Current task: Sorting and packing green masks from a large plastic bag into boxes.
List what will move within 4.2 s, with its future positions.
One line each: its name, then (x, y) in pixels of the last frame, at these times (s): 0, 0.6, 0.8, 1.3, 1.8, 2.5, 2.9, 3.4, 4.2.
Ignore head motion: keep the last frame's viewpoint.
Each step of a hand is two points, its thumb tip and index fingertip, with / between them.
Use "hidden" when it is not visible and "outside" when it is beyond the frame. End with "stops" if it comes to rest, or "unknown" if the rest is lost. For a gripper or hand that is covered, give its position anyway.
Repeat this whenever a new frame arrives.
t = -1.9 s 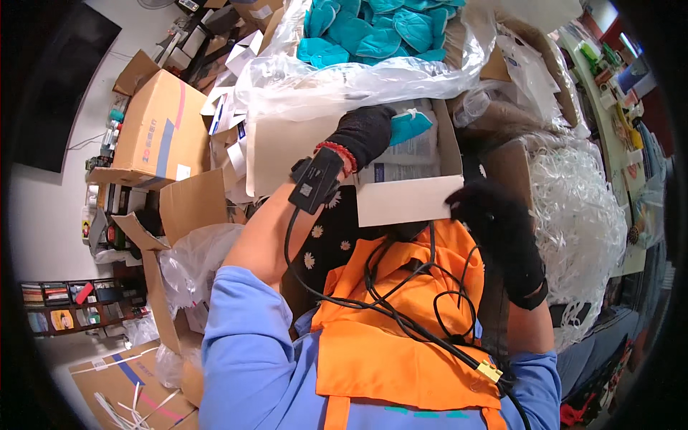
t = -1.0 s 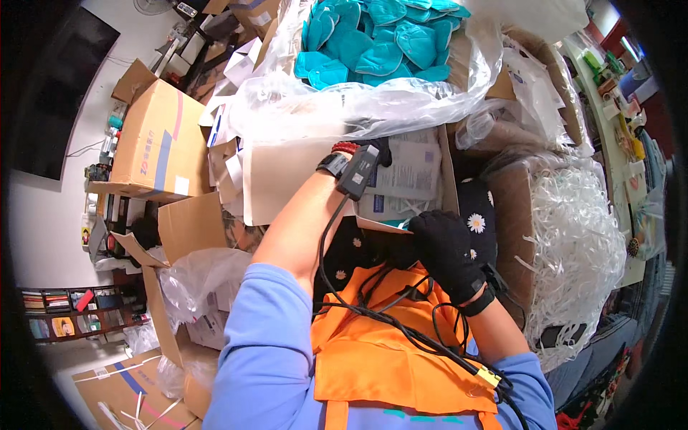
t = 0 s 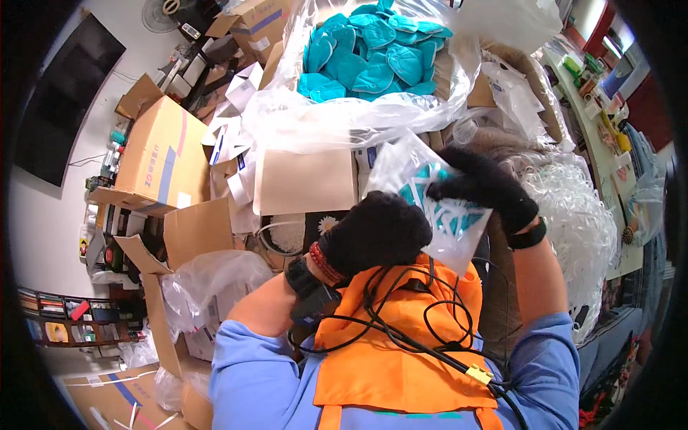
small white cardboard box: (360, 172) (360, 172) (360, 172) (360, 172) (360, 172) (360, 172) (398, 179) (399, 184) (387, 180)
plastic packet with teal mask: (430, 202) (416, 264) (418, 266) (424, 271) (424, 273) (401, 262) (410, 268) stops
plastic packet with teal mask: hidden (402, 194) (402, 194) (402, 194) (402, 194) (402, 194) (411, 180) (413, 183) (418, 200)
left hand: (403, 239)/(409, 230) (418, 257)/(411, 235) (424, 252)/(418, 241) (412, 242)/(414, 233) (414, 240)/(423, 221) (387, 165)/(384, 149) (389, 133)/(384, 122) (386, 134)/(383, 119) (396, 179)/(397, 165)
right hand: (434, 189)/(435, 165) (421, 259)/(425, 228) (417, 265)/(423, 233) (421, 253)/(425, 241) (416, 276)/(421, 269) (418, 284)/(418, 269) (401, 262)/(397, 222) (410, 241)/(410, 211) (417, 173)/(416, 165)

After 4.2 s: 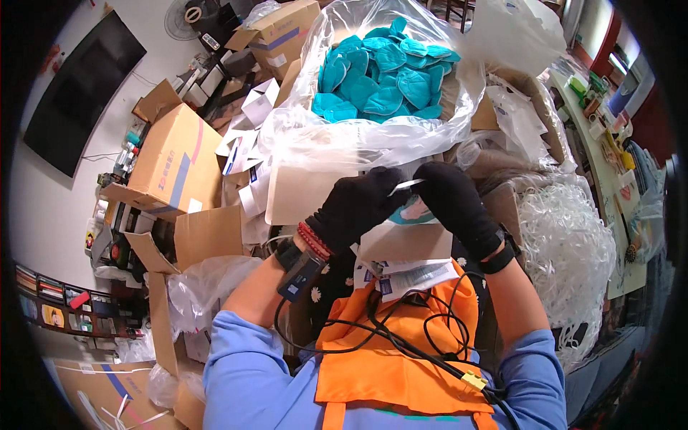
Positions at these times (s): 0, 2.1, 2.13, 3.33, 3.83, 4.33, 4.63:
plastic packet with teal mask: (410, 204) (401, 266) (402, 267) hidden hidden (422, 273) (422, 273)
plastic packet with teal mask: hidden (406, 206) (407, 206) (408, 275) (409, 284) (411, 294) (415, 312)
left hand: (399, 195)/(401, 182) (384, 173)/(387, 166) (384, 173)/(387, 166) (403, 239)/(402, 236) (406, 247)/(409, 243) (394, 256)/(405, 241) (384, 263)/(389, 254)
right hand: (419, 190)/(419, 183) (413, 262)/(413, 249) (415, 262)/(414, 251) (408, 263)/(411, 238) (412, 259)/(416, 256) (392, 324)/(396, 319) (392, 346)/(398, 342)

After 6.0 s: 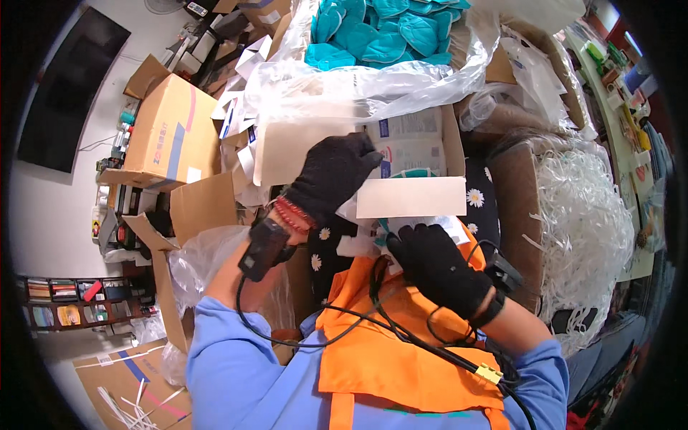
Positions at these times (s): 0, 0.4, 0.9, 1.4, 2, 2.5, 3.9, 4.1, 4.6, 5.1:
small white cardboard box: (392, 156) (404, 164) (410, 162) (399, 170) (373, 168) stops
plastic packet with teal mask: (400, 236) (417, 251) (417, 251) (417, 251) (417, 251) (417, 251) (417, 251) (417, 251) hidden hidden
plastic packet with teal mask: (412, 158) (418, 163) (421, 164) (426, 151) (422, 175) (419, 183) (405, 251) (395, 277) (427, 263) (427, 263)
plastic packet with teal mask: hidden hidden hidden (428, 160) (442, 204) (443, 209) (426, 184) (426, 184) (411, 189) (415, 210)
left hand: (381, 162)/(368, 156) (390, 152)/(390, 132) (390, 167)/(391, 143) (394, 159)/(395, 151) (395, 206)/(402, 199) (389, 209)/(396, 206) (395, 176)/(391, 172) (409, 144)/(393, 134) (407, 175)/(404, 153) (391, 169)/(398, 162)
right hand: (401, 263)/(397, 248) (414, 225)/(420, 193) (418, 219)/(426, 188) (448, 198)/(457, 180) (414, 146)/(422, 130) (413, 175)/(412, 152) (398, 311)/(396, 301) (397, 309)/(390, 295) (405, 170)/(411, 128) (411, 179)/(417, 168)

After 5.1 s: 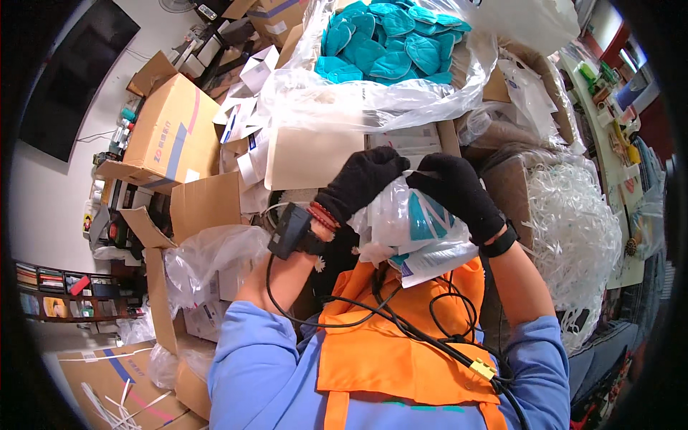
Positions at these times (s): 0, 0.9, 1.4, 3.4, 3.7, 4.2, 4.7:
small white cardboard box: (387, 150) (387, 150) (387, 150) (409, 168) (402, 160) stops
plastic packet with teal mask: (417, 214) (426, 246) (442, 241) (443, 268) stops
plastic packet with teal mask: hidden (418, 166) (420, 169) (431, 154) (441, 140) (442, 180) (431, 215)
left hand: (397, 175)/(403, 169) (396, 169)/(385, 165) (393, 177)/(393, 156) (398, 154)/(393, 144) (407, 139)/(402, 123) (393, 164)/(403, 138) (435, 189)/(427, 171)
right hand: (416, 184)/(421, 175) (403, 286)/(400, 272) (401, 277)/(400, 258) (458, 197)/(464, 180) (461, 168)/(472, 126) (456, 209)/(437, 172) (439, 195)/(446, 173)

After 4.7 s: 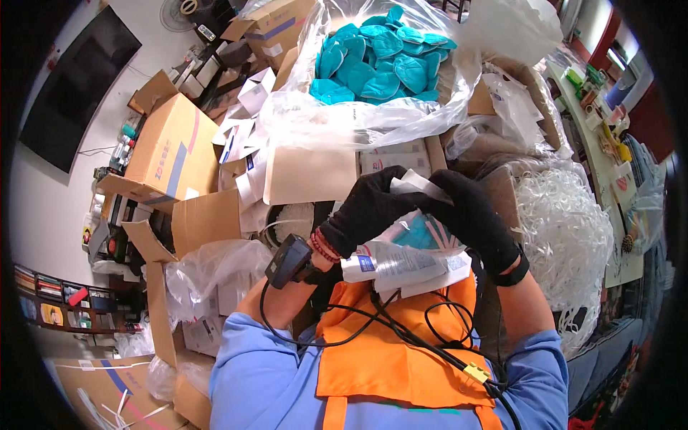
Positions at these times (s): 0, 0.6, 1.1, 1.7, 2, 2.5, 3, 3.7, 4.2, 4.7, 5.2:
plastic packet with teal mask: (416, 223) (417, 234) (410, 258) (407, 260) (420, 254) (396, 270) (396, 270) (396, 270) (396, 270) hidden hidden
plastic packet with teal mask: hidden hidden (413, 181) (409, 187) (418, 185) (416, 204) (421, 228) (419, 248) (414, 252) (410, 265) (412, 260)
left hand: (420, 200)/(413, 183) (410, 200)/(414, 195) (380, 188)/(378, 181) (384, 196)/(384, 180) (393, 179)/(397, 171) (382, 220)/(387, 211) (395, 195)/(406, 177) (412, 203)/(417, 197) (406, 212)/(422, 192) (413, 225)/(422, 215) (389, 218)/(399, 202)
right hand: (424, 205)/(430, 184) (422, 207)/(422, 206) (380, 296)/(374, 288) (404, 297)/(393, 264) (444, 250)/(444, 220) (424, 182)/(419, 177) (415, 222)/(423, 185) (420, 213)/(418, 209) (423, 226)/(421, 221) (414, 244)/(415, 233) (405, 315)/(410, 308)

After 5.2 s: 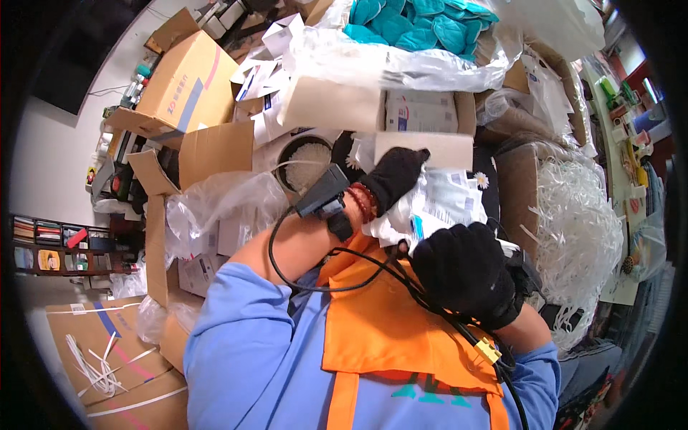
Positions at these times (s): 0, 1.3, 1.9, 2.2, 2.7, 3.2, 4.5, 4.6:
plastic mask packet: (420, 113) (460, 97) (438, 117) (442, 116) (460, 106) (456, 111) (516, 133) (528, 142)
teal mask with white straps: hidden (471, 97) (427, 119) (430, 117) (450, 102) (451, 108) (407, 121) (407, 121)
left hand: (411, 168)/(424, 153) (421, 121)/(417, 88) (397, 106)/(400, 73) (402, 106)/(401, 78) (432, 124)/(428, 99) (447, 116)/(447, 102) (492, 129)/(485, 105) (498, 139)/(493, 116)
right hand: (422, 267)/(428, 260) (491, 138)/(488, 134) (482, 138)/(486, 143) (492, 143)/(492, 142) (511, 134)/(507, 130) (497, 143)/(492, 137) (521, 153)/(510, 136) (519, 161)/(523, 146)

